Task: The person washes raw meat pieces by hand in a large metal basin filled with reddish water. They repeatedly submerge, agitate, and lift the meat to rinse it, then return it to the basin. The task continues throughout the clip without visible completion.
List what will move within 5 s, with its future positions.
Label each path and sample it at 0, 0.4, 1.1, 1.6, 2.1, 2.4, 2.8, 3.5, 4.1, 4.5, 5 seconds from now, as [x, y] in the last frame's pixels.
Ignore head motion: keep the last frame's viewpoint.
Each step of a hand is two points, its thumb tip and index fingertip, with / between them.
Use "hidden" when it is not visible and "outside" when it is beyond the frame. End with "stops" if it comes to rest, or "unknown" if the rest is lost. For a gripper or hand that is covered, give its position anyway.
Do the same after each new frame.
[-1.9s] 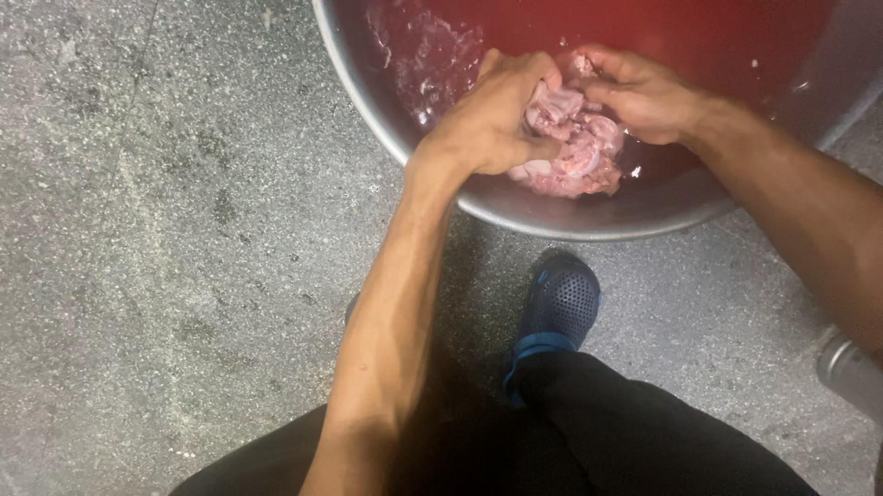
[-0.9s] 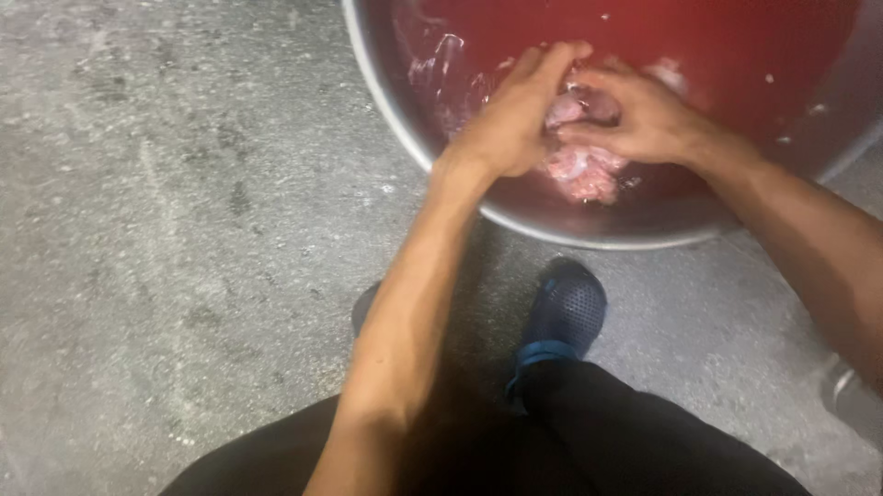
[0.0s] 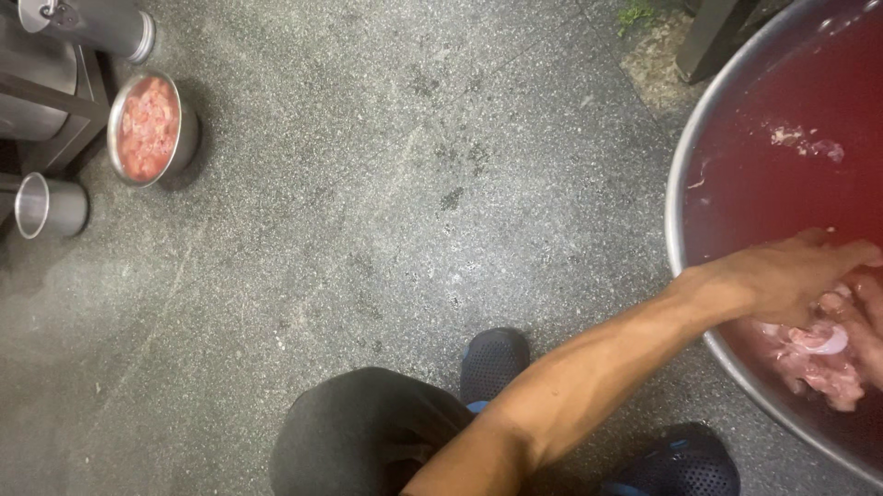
bunch of raw pink meat pieces: [817, 351] [823, 357] [799, 324] [810, 317] [820, 303] [817, 313] [802, 331] [830, 308] [859, 299] [855, 300] [835, 296]
left hand: [805, 318]/outside [820, 331]/[866, 268] [783, 312]/[832, 249] [804, 313]/[854, 237] [763, 309]/[811, 268] [793, 299]/[793, 268] [778, 308]/[783, 266] [823, 305]/[807, 255] [859, 289]/[833, 237] [882, 280]/[845, 232] [873, 281]/[836, 231]
right hand: [828, 295]/[824, 285] [837, 297]/[833, 293] [839, 298]/[833, 267] [875, 292]/[830, 264] outside [850, 290]/outside [812, 332]/[835, 302] [820, 318]/[855, 280] [859, 302]/[843, 289] [864, 300]/[842, 288] [862, 301]/[844, 279]

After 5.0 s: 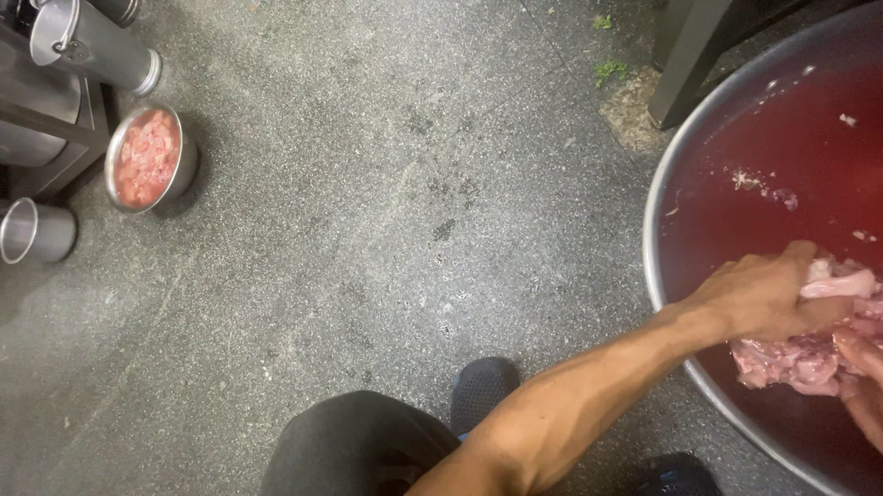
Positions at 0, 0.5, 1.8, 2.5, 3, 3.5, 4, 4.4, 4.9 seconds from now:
bunch of raw pink meat pieces: [811, 331] [833, 337] [844, 330] [809, 333] [788, 305] hidden hidden hidden hidden
left hand: [843, 315]/[809, 269] [846, 307]/[813, 251] [864, 305]/[841, 259] [791, 295]/[732, 284] [777, 326]/[778, 290] [753, 328]/[772, 292] [760, 343]/[776, 301] [717, 341]/[763, 293] [744, 335]/[767, 282]
right hand: [836, 338]/[819, 317] [828, 329]/[825, 297] [855, 344]/[848, 312] outside/[822, 336] outside outside outside outside outside

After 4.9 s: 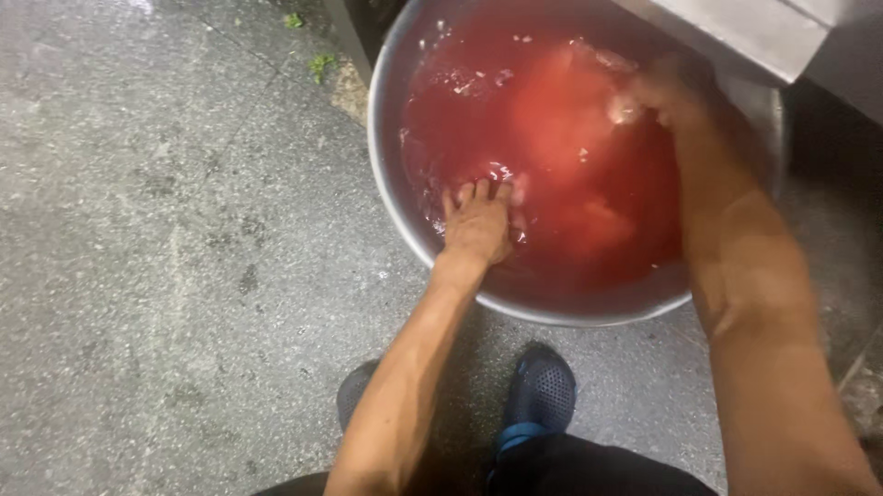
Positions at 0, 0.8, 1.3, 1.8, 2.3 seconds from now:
pale elongated raw meat pieces: hidden [557, 79] [594, 67] [613, 107] hidden
left hand: [515, 233]/[509, 186] [510, 233]/[510, 191] [520, 231]/[512, 199] [514, 237]/[525, 205] [527, 208]/[586, 172]
right hand: [636, 99]/[658, 39] [587, 83]/[588, 66] [628, 79]/[630, 61] [593, 63]/[595, 45] [597, 138]/[592, 114]

